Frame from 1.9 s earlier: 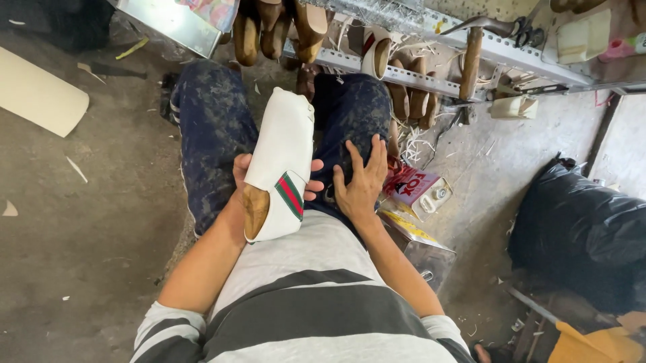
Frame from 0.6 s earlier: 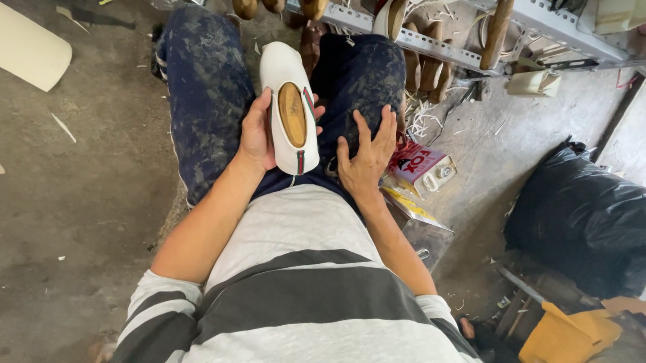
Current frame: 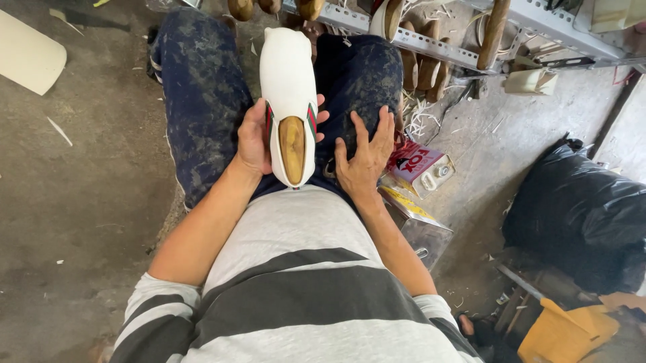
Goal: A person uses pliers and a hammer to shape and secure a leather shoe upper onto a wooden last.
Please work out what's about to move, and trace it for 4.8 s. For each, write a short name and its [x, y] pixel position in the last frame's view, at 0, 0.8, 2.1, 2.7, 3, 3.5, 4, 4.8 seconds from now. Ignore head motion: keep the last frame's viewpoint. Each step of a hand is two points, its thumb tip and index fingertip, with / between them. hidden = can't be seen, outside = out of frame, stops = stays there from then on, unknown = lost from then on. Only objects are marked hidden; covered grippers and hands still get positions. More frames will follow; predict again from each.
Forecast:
white leather shoe upper on wooden last: [289, 106] [295, 117] [293, 123] [287, 106] [285, 98] [288, 114] [283, 109] [288, 105]
dark metal pliers: hidden hidden hidden [355, 182] [366, 152] [368, 160] [367, 150] [368, 144]
left hand: [263, 94]/[307, 90] [267, 113]/[314, 95] [260, 112]/[318, 108] [326, 119]/[321, 63] [328, 113]/[329, 72] [337, 114]/[347, 97] [338, 126]/[350, 88] [338, 125]/[356, 88]
right hand: [340, 136]/[353, 112] [339, 136]/[352, 113] [340, 136]/[352, 113] [378, 188]/[371, 180] [363, 174]/[349, 167] [370, 184]/[369, 161] [372, 179]/[377, 179] [369, 167]/[359, 166]

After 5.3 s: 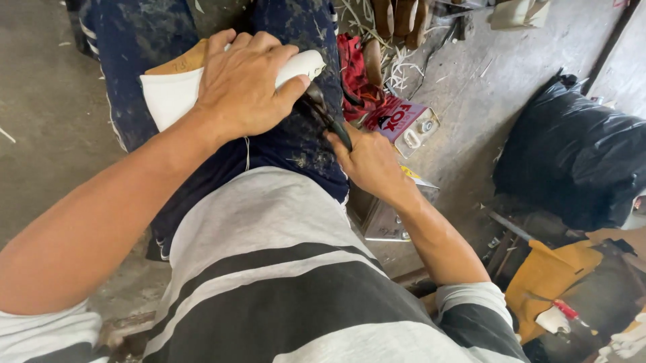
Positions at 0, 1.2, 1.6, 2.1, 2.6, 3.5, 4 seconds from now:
white leather shoe upper on wooden last: [228, 83] [226, 95] [235, 94] [250, 84] [255, 88] [245, 91] [243, 83]
dark metal pliers: [326, 114] [341, 120] [354, 130] [341, 125] [351, 133] [353, 136] [343, 124]
left hand: [303, 78]/[295, 58] [302, 98]/[300, 61] [309, 108]/[310, 69] [309, 99]/[311, 60] [319, 104]/[316, 63] [315, 112]/[320, 68] [305, 96]/[317, 55]
right hand: [331, 137]/[344, 145] [339, 143]/[335, 137] [361, 149]/[339, 145] [339, 141]/[331, 148] [354, 156]/[346, 160] [356, 157]/[344, 168] [340, 142]/[328, 148]

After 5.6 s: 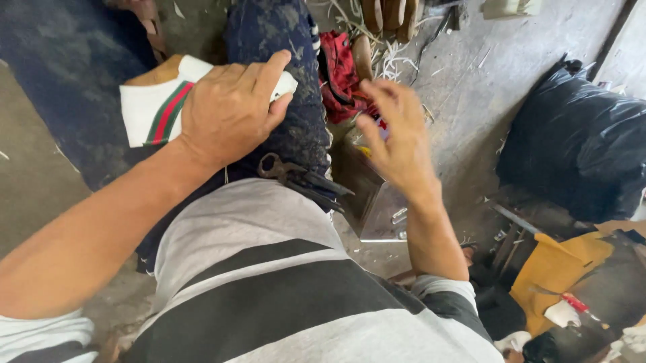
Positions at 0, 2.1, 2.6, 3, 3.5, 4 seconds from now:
white leather shoe upper on wooden last: [202, 101] [189, 87] [194, 92] [190, 90] stops
left hand: [286, 90]/[281, 52] [273, 76]/[270, 10] [277, 88]/[277, 23] [278, 83]/[277, 21] [278, 83]/[276, 22] [272, 79]/[268, 4]
right hand: [358, 120]/[362, 86] outside [293, 87]/[293, 85] [289, 83]/[293, 84] [283, 81]/[292, 84] [283, 69]/[289, 70]

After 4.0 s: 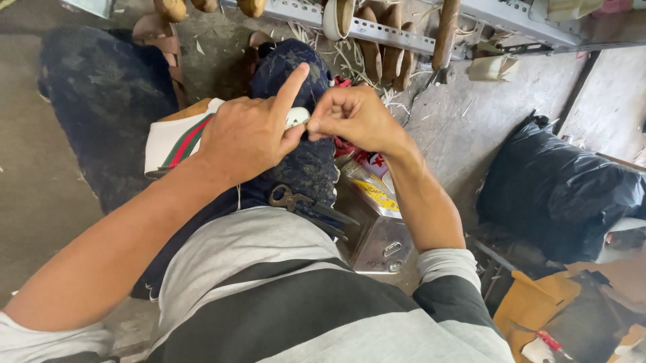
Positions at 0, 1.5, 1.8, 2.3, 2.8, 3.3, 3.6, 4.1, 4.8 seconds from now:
white leather shoe upper on wooden last: [222, 133] [229, 133] [230, 134] [227, 134] [228, 135] [232, 144] [227, 149] [230, 143] [228, 142]
dark metal pliers: [308, 207] [308, 207] [308, 207] [308, 207] [308, 207] [308, 207] [308, 207] [316, 202] [329, 181]
wooden-handled hammer: [446, 28] [362, 138] [385, 144] [359, 148] [358, 155] [459, 41] [457, 9] [450, 37] [450, 37]
left hand: [294, 128]/[300, 70] [300, 126]/[297, 66] [299, 128]/[299, 68] [295, 134]/[296, 63] [294, 137]/[296, 66] [283, 159]/[285, 123] [279, 156]/[281, 120] [298, 144]/[287, 109] [278, 158]/[277, 109]
right hand: [308, 123]/[313, 123] [356, 153]/[354, 150] [368, 157]/[362, 141] [355, 160]/[357, 157] [349, 166]/[343, 146] [436, 41]/[446, 41] [440, 1]/outside [326, 201]/[322, 193] [316, 200]/[309, 189]

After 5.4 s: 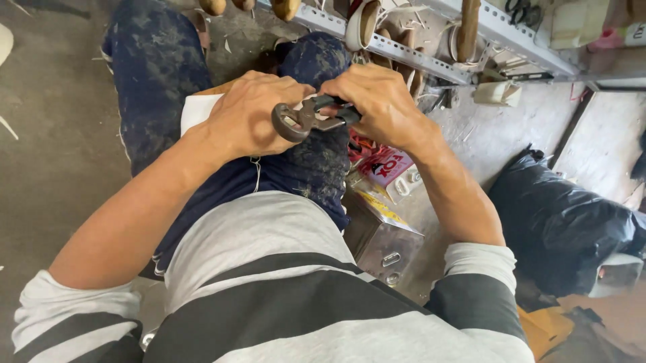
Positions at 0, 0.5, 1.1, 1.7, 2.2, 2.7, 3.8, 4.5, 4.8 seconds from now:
white leather shoe upper on wooden last: [252, 111] [254, 112] [258, 110] [256, 117] [253, 127] [250, 121] [247, 112] hidden hidden
dark metal pliers: [318, 115] [310, 147] [309, 134] [333, 155] [336, 166] [333, 152] [330, 146] [330, 143] [341, 150]
left hand: [304, 121]/[308, 105] [314, 117]/[304, 104] [317, 109]/[291, 109] [300, 135]/[304, 96] [292, 127]/[303, 105] [297, 127]/[307, 93] [298, 133]/[307, 92] unknown
right hand: [321, 99]/[325, 94] [318, 104]/[318, 107] [314, 91]/[321, 91] [340, 184]/[343, 168] [338, 191]/[343, 168] [337, 183]/[346, 164] [343, 173]/[349, 162] [349, 158]/[354, 153] [350, 166]/[350, 153]

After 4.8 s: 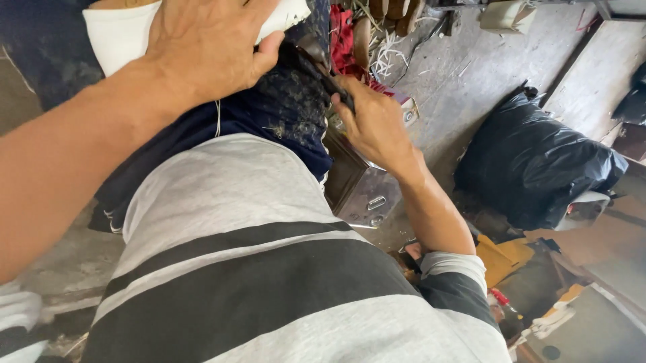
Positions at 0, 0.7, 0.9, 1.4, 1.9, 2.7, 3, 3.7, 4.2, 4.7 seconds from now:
white leather shoe upper on wooden last: hidden [195, 31] [196, 29] [199, 21] [202, 25] [196, 31] [197, 29] [198, 25] [194, 27] [205, 10]
dark metal pliers: [325, 76] [327, 65] [328, 65] [313, 63] [313, 79] [296, 119] stops
wooden-handled hammer: hidden hidden hidden hidden hidden hidden hidden [347, 37] [361, 28] [394, 32]
right hand: [337, 98]/[337, 82] [342, 96]/[344, 90] [340, 101]/[346, 97] [319, 95]/[327, 93] [317, 101]/[325, 107] outside unknown

